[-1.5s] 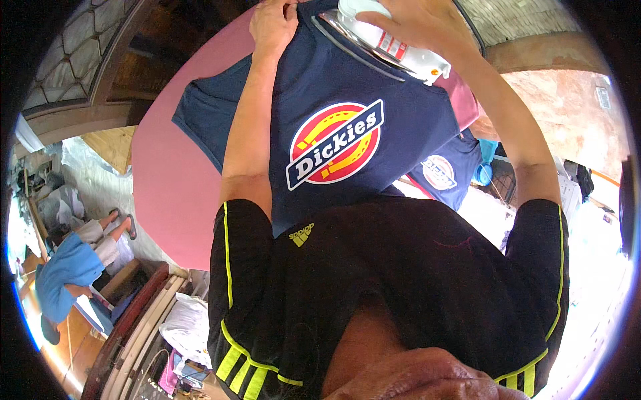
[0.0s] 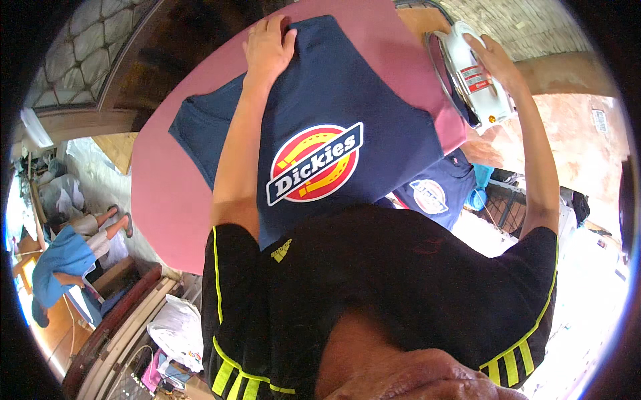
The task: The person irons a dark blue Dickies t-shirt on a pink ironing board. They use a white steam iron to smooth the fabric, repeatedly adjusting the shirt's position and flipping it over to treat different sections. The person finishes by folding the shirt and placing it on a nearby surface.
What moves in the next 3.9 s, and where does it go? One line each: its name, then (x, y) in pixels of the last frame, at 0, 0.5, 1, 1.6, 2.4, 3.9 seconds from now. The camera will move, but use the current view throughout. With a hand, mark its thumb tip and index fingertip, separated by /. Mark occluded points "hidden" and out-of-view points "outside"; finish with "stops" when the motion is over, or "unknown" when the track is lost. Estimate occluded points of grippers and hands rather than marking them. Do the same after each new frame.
white steam iron: (471, 78) (453, 47) (447, 40) (323, 102) (210, 142) (231, 89)
dark blue sleeveless Dickies shirt: (311, 135) (302, 145) stops
left hand: (295, 32)/(283, 17) (349, 91)/(333, 66) (238, 195)/(219, 188) (191, 111)/(198, 103) (163, 109)/(162, 101) (232, 141)/(210, 129)
right hand: (461, 33)/(471, 48) (445, 12)/(452, 22) (439, 7)/(444, 17) (305, 49)/(314, 52) (176, 104)/(196, 107) (171, 85)/(188, 63)

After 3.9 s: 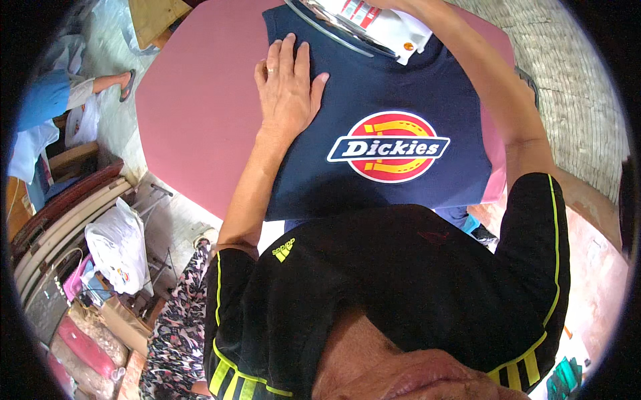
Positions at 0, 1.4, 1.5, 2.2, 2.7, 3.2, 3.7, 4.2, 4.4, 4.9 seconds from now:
white steam iron: (366, 24) (412, 65) (413, 64) (525, 130) (525, 136) stops
dark blue sleeveless Dickies shirt: (381, 118) (381, 118) (381, 118) (381, 118) (384, 123) (377, 105) (411, 221) (416, 272) (443, 244) (439, 211)
left hand: (321, 70)/(307, 42) (320, 74)/(304, 44) (318, 75)/(302, 46) (311, 72)/(295, 43) (284, 112)/(262, 86) (261, 184)/(250, 187) (243, 243)/(239, 236) (428, 211)/(436, 203) (480, 184)/(482, 181) (422, 179)/(427, 179)
right hand: outside (439, 72)/(439, 50) (438, 74)/(441, 53) (548, 105)/(545, 112) (552, 118)/(565, 118) (476, 169)/(484, 170) (480, 268)/(484, 265) (467, 314)/(470, 311) (484, 299)/(485, 299) (434, 270)/(435, 268)

